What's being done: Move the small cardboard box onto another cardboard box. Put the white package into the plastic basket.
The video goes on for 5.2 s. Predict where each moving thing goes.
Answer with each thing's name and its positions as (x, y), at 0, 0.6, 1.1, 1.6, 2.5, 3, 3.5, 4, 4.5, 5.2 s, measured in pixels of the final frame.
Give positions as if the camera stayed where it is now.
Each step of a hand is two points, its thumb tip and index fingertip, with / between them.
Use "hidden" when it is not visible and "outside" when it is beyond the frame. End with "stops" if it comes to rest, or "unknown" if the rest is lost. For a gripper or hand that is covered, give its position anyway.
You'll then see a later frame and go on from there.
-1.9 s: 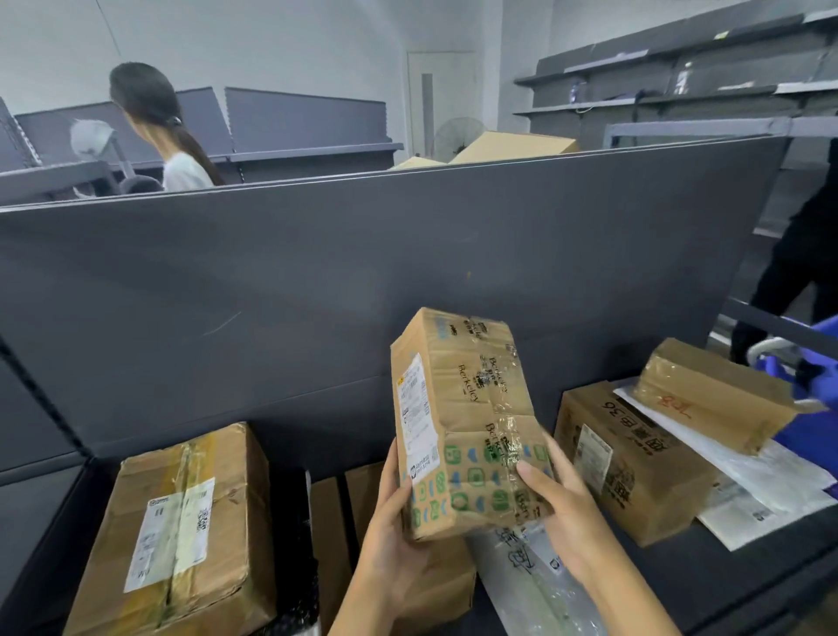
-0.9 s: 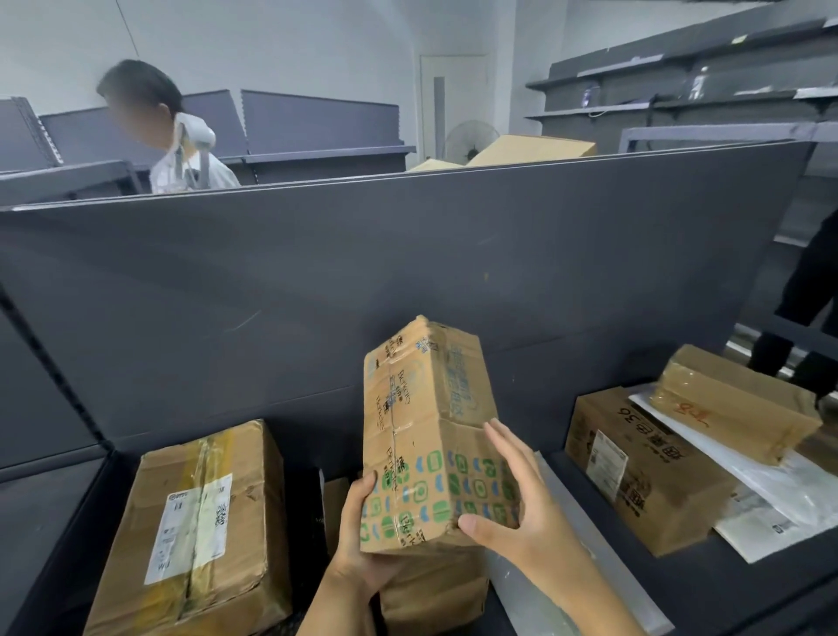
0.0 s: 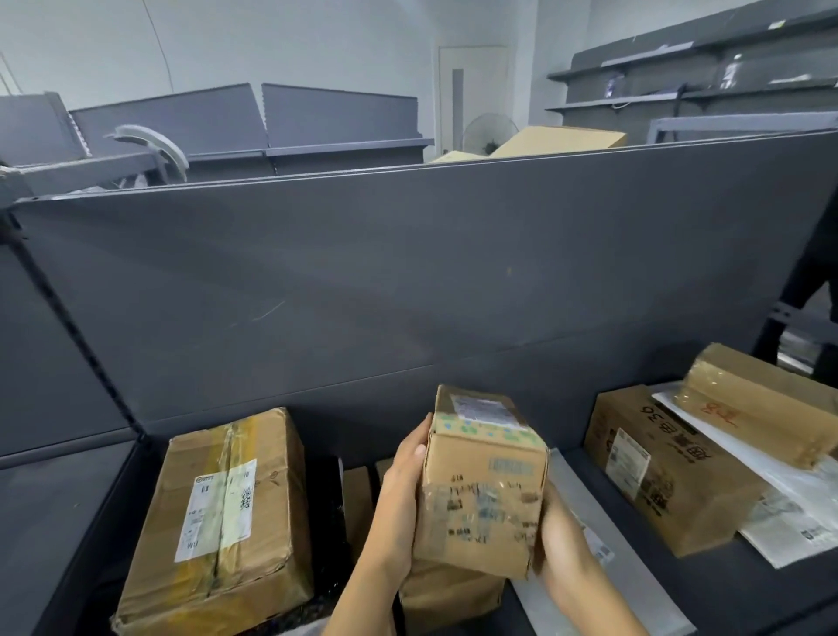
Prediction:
narrow cardboard box with green pattern: (481, 479) (494, 464) (459, 468) (413, 492) stops
white bubble mailer: (600, 561) (600, 561) (600, 561) (600, 561) (570, 513) (576, 516) (604, 490) (657, 517) (678, 496) (742, 500)
left hand: (433, 443)/(445, 420) (432, 440)/(431, 459) (416, 467)/(413, 442) (379, 487)/(374, 468) unknown
right hand: (530, 466)/(489, 477) (550, 432)/(518, 443) (495, 443)/(482, 430) (433, 453)/(425, 429) (622, 563)/(641, 553) (636, 558)/(660, 572) (655, 549)/(653, 547) (687, 537)/(682, 513) (729, 491)/(698, 457) outside

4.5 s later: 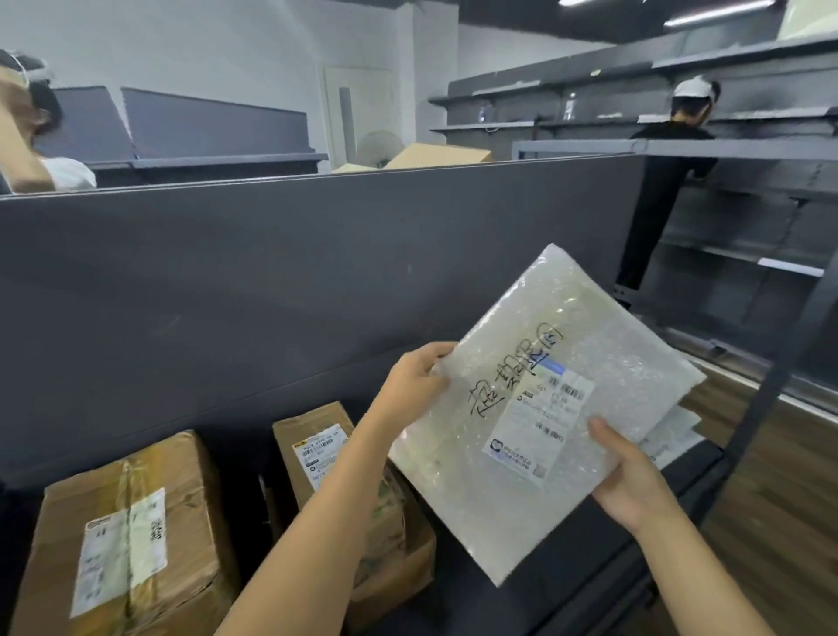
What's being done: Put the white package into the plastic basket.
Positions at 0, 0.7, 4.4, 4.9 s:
white bubble mailer: (537, 409) (571, 404) outside outside
left hand: (441, 379)/(467, 345) (469, 449)/(464, 427) unknown
right hand: (585, 420)/(565, 403) (676, 443)/(654, 420) outside outside

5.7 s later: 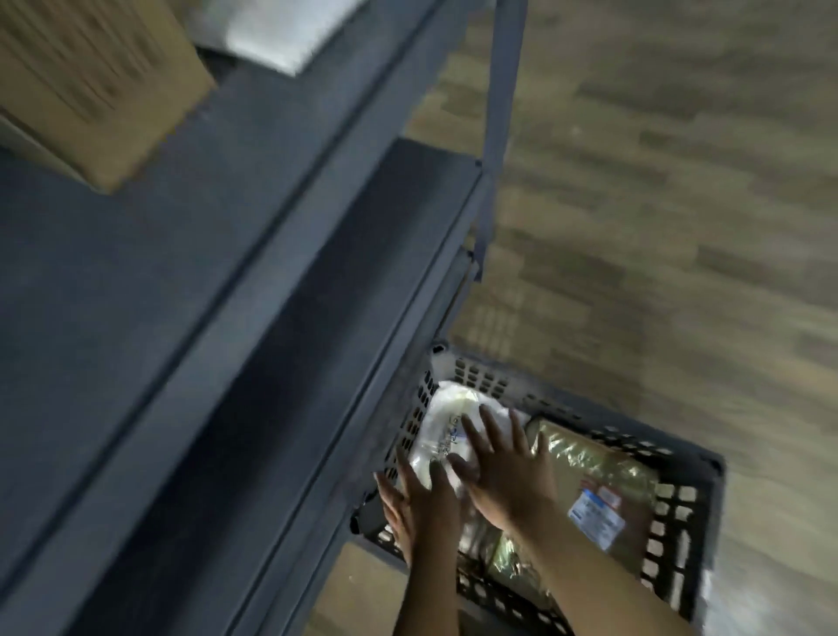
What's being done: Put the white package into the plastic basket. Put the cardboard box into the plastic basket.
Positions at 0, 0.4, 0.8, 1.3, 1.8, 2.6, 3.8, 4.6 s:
left hand: (431, 454)/(394, 436) (253, 504)/(207, 437) unknown
right hand: (454, 455)/(460, 406) (283, 512)/(364, 410) unknown

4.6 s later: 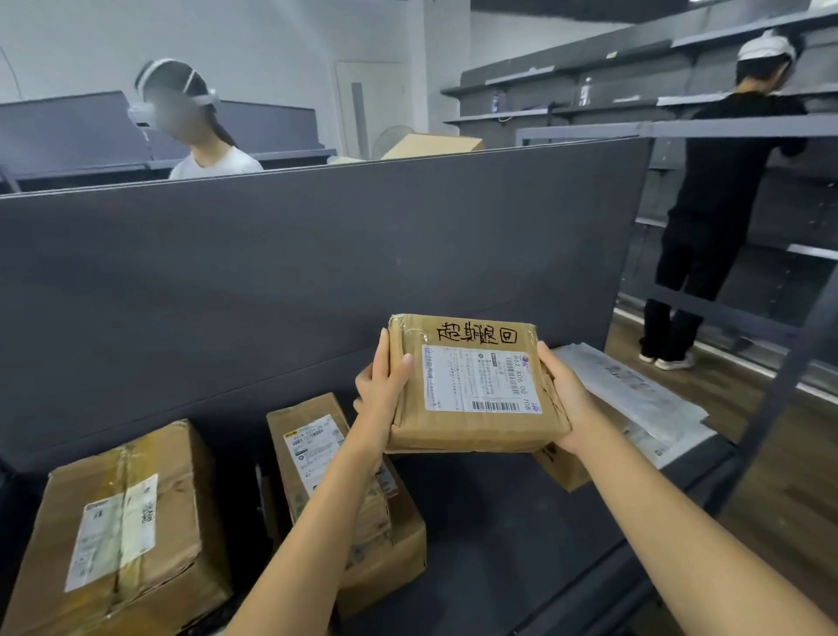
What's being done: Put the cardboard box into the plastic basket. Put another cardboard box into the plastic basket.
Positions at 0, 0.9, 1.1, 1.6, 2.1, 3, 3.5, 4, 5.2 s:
small taped cardboard box with red writing: (474, 384) (453, 398) (552, 428) outside outside outside outside hidden hidden
left hand: (408, 352)/(380, 323) (387, 373)/(376, 351) (494, 389)/(489, 365) outside/(830, 543) outside outside outside (694, 590)/(658, 584) (468, 401)/(453, 400)
right hand: (532, 344)/(498, 357) (517, 363)/(489, 364) (628, 398)/(592, 396) outside outside outside outside outside (512, 416)/(524, 405)

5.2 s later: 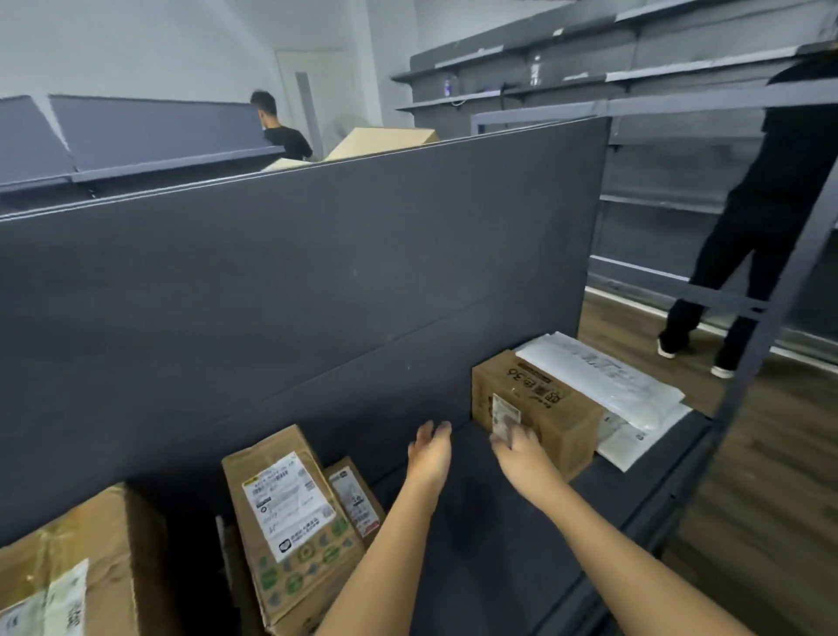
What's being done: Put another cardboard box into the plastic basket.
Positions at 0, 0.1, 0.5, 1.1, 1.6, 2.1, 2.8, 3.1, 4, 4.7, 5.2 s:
cardboard box with black BoBo 36 print: (537, 412) (537, 412) (537, 412) (533, 416) (511, 439) (489, 428) (500, 416) (479, 462) (457, 400) (481, 427) (520, 454)
left hand: (442, 419)/(427, 417) (442, 414)/(428, 414) (462, 395)/(445, 398) (481, 378)/(460, 380) (461, 382)/(447, 390) (418, 366)/(436, 386) (415, 374)/(393, 367) (448, 393)/(458, 407) (398, 371)/(412, 379) (391, 395)/(401, 396) (428, 430)/(438, 432)
right hand: (490, 429)/(502, 413) (495, 424)/(508, 409) (515, 407)/(544, 394) (536, 436)/(585, 398) (527, 448)/(575, 410) (564, 374)/(546, 386) (526, 363)/(521, 307) (503, 375)/(478, 335) (497, 431)/(500, 372) (598, 358)/(576, 355) (621, 462)/(612, 438)

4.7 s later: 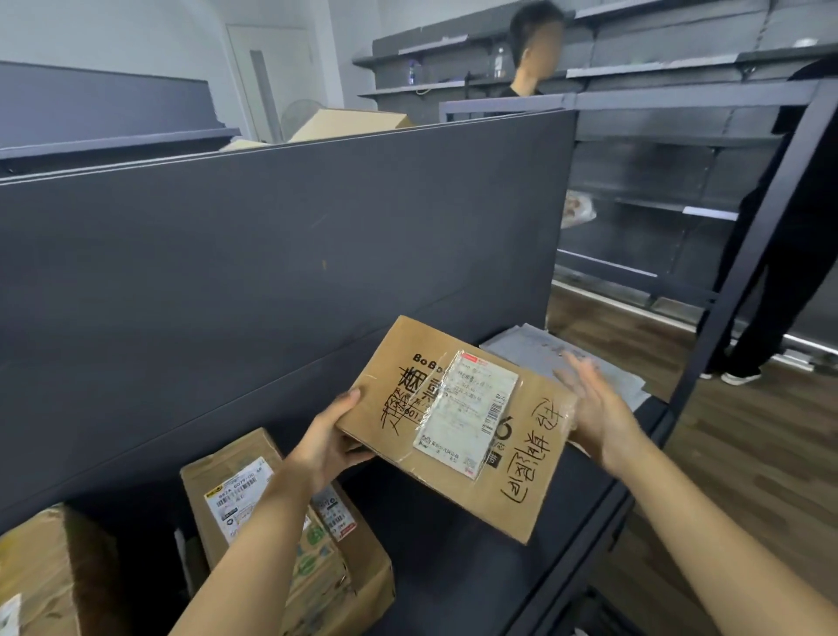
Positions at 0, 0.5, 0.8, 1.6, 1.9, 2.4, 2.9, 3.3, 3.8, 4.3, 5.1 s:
cardboard box with black BoBo 36 print: (458, 422) (499, 447) (576, 482) outside outside outside outside outside outside outside outside
left hand: (367, 394)/(376, 394) (405, 428)/(416, 429) (481, 435)/(499, 432) outside outside outside outside outside outside outside outside
right hand: (576, 350)/(552, 348) (598, 451)/(587, 428) (691, 505)/(647, 488) outside outside outside outside outside outside outside outside

